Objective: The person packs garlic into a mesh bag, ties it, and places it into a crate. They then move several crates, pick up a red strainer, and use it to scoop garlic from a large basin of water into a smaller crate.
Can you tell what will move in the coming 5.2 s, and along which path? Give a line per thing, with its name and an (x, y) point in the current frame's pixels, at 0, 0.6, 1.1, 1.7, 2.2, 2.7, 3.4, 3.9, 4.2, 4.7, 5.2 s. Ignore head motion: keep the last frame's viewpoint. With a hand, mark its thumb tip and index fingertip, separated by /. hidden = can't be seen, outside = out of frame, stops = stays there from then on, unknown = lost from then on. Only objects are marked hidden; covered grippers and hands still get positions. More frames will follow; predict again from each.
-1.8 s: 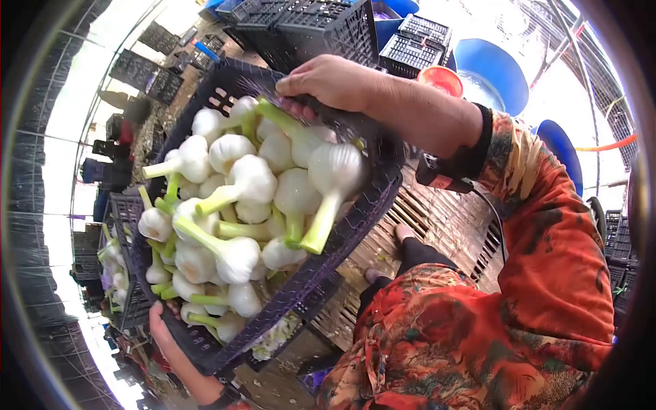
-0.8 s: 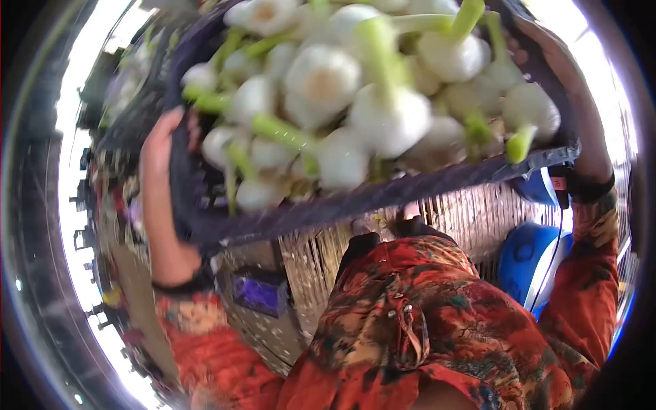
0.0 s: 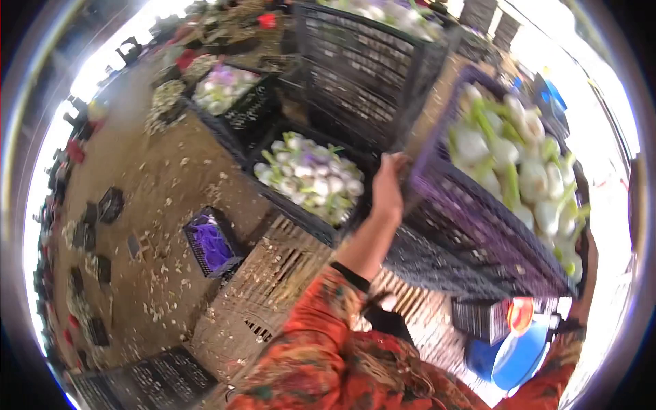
purple mesh bag of garlic: (512, 174) (512, 174) (512, 174) (512, 174) (512, 174) (512, 174) (512, 174) (512, 174) (512, 174) (535, 188) (531, 189)
green plastic string: hidden hidden hidden (215, 232) (210, 241) (183, 231) (166, 258) (453, 294) stops
left hand: (385, 153)/(401, 152) (394, 180)/(396, 181) (259, 248)/(261, 252) (220, 243)/(220, 243) (216, 249)/(217, 250) (174, 234)/(174, 235) (144, 237)/(148, 227) (271, 285)/(284, 268) (414, 157)/(410, 172) (424, 149)/(420, 154) (420, 122)/(414, 133)
right hand: (582, 245)/(576, 242) (601, 255)/(596, 248) (271, 275)/(269, 263) (249, 248)/(251, 242) (241, 251)/(244, 246) (195, 225)/(196, 217) (78, 266)/(80, 259) outside (541, 337)/(533, 324) (561, 310)/(553, 304) (558, 315)/(559, 313)

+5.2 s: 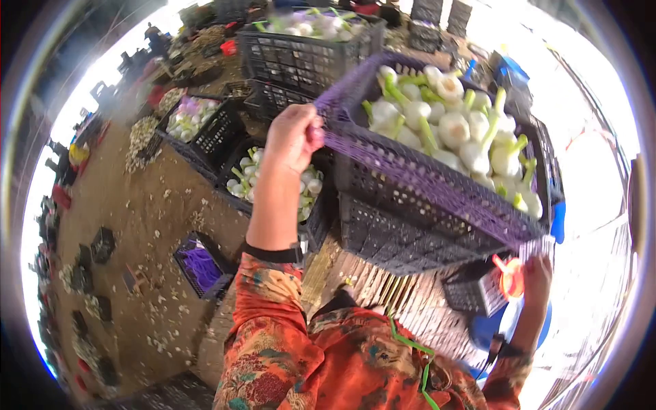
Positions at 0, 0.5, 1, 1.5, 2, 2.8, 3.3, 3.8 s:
purple mesh bag of garlic: (446, 133) (452, 130) (446, 135) (447, 144) (451, 155) (448, 156) (464, 145) (467, 144)
left hand: (314, 101)/(312, 110) (381, 43)/(378, 50) (350, 50)/(357, 69) (365, 48)/(369, 56) (377, 53)/(377, 57) (406, 37)/(406, 39) (434, 40)/(430, 47) (481, 54)/(477, 51)
right hand: (536, 257)/(537, 255) (581, 149)/(582, 150) (568, 146)/(555, 157) (554, 146)/(551, 156) (555, 158)/(555, 161) (536, 128)/(538, 137) (549, 101)/(548, 106) (517, 67)/(511, 70)

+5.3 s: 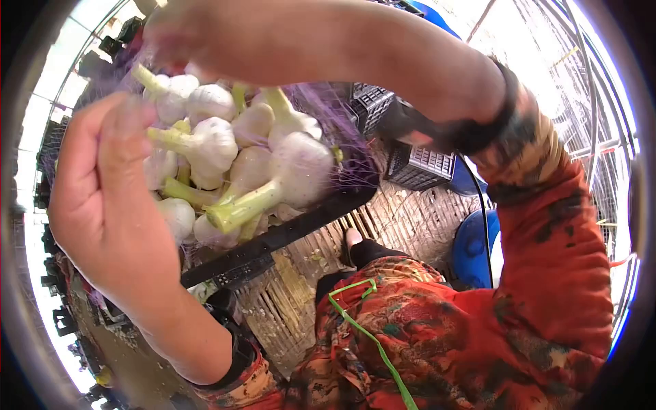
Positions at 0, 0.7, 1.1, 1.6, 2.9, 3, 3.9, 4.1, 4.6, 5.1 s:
purple mesh bag of garlic: (236, 154) (200, 137) (208, 126) hidden (145, 191) (145, 191) (145, 191) (145, 191) (145, 191) (152, 172)
red plastic string: hidden hidden hidden hidden (401, 236) (409, 266) outside outside outside hidden
left hand: (128, 108)/(136, 101) (88, 167)/(95, 154) (275, 319)/(269, 316) (385, 168)/(380, 168) (387, 237)/(383, 236) (377, 288)/(375, 288) outside outside outside (76, 312)/(55, 286)
right hand: (197, 50)/(186, 49) (193, 33)/(184, 34) (256, 10)/(218, 16) (444, 169)/(439, 168) (433, 200)/(429, 196) (433, 201)/(429, 197) (425, 204)/(428, 206) (406, 211)/(409, 213) (403, 237)/(406, 239) (123, 163)/outside

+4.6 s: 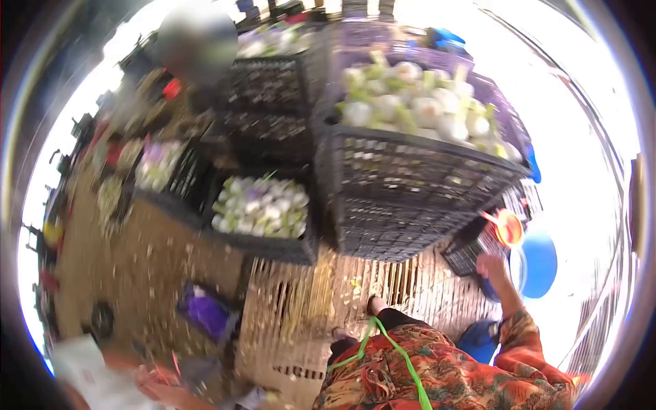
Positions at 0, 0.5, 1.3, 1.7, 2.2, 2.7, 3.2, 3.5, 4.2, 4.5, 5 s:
purple mesh bag of garlic: (425, 102) (437, 103) (425, 134) (431, 124) (431, 123) (421, 127) (421, 137) (424, 139) (433, 130) (438, 124) (430, 128)
left hand: (149, 372)/(144, 365) (331, 74)/(283, 48) (441, 41)/(440, 43) (451, 47)/(452, 46) (454, 50)/(455, 55) (449, 40)/(446, 31) (451, 84)/(445, 62) (466, 66)/(457, 63) (467, 54)/(465, 42) (461, 55)/(462, 55) (471, 34)/(474, 21)
right hand: (485, 258)/(485, 261) (511, 100)/(520, 75) (461, 61)/(456, 58) (461, 50)/(462, 50) (510, 73)/(502, 39) (439, 62)/(431, 61) (456, 50)/(451, 42) (446, 51)/(441, 35) (452, 81)/(437, 68) (447, 60)/(434, 52) (454, 49)/(442, 53)

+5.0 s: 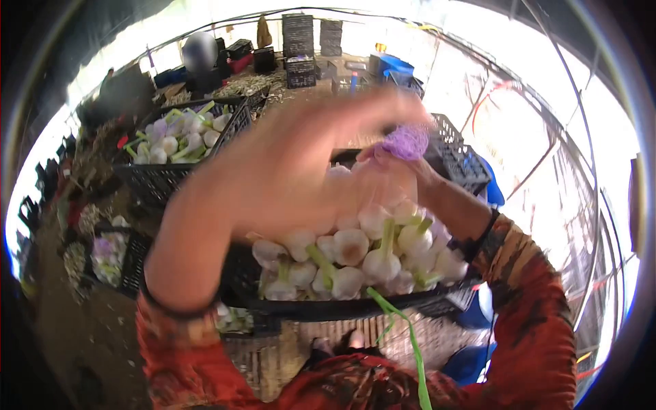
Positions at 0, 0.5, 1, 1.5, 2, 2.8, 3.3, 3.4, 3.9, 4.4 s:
purple mesh bag of garlic: (359, 246) (356, 232) (377, 226) (374, 217) (368, 223) (364, 240) (371, 261) (371, 263) (365, 249) (379, 224)
green plastic string: (410, 333) (242, 303) (340, 251) (405, 211) (397, 195) (385, 164) (376, 143) (376, 144) (446, 163) (319, 121)
left hand: (395, 216)/(412, 151) (252, 213)/(251, 214) (360, 159)/(351, 167) (439, 251)/(431, 252) (458, 210)/(450, 202) (487, 182)/(479, 161) (440, 214)/(436, 204) (439, 213)/(435, 201) (460, 153)/(454, 164) (327, 121)/(333, 133)
right hand: (383, 159)/(366, 164) (383, 153)/(374, 170) (382, 157)/(371, 168) (360, 164)/(360, 177) (377, 177)/(371, 184) (351, 191)/(345, 186) (360, 198)/(351, 192) (366, 201)/(357, 195) (341, 191)/(335, 186) (366, 176)/(356, 171)

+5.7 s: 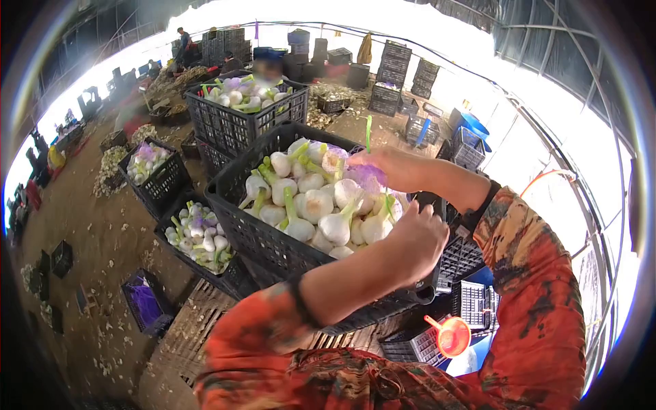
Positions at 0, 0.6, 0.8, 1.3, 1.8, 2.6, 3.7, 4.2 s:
purple mesh bag of garlic: (323, 200) (345, 212) (350, 207) (362, 212) (352, 204) (356, 200) (392, 226) (392, 226)
green plastic string: (385, 200) (372, 178) (362, 154) (366, 204) (377, 208) (389, 138) (348, 127) (337, 180)
left hand: (434, 250)/(434, 242) (365, 145)/(360, 147) (356, 132)/(353, 141) (374, 133)/(374, 142) (381, 133)/(378, 140) (391, 145)/(388, 153) (373, 141)/(376, 138) (366, 178)/(352, 174)
right hand: (375, 176)/(352, 165) (379, 174)/(358, 164) (370, 172)/(356, 153) (398, 167)/(391, 139) (392, 205)/(389, 207) (420, 115)/(418, 118) (360, 166)/(363, 161) (398, 163)/(397, 162)

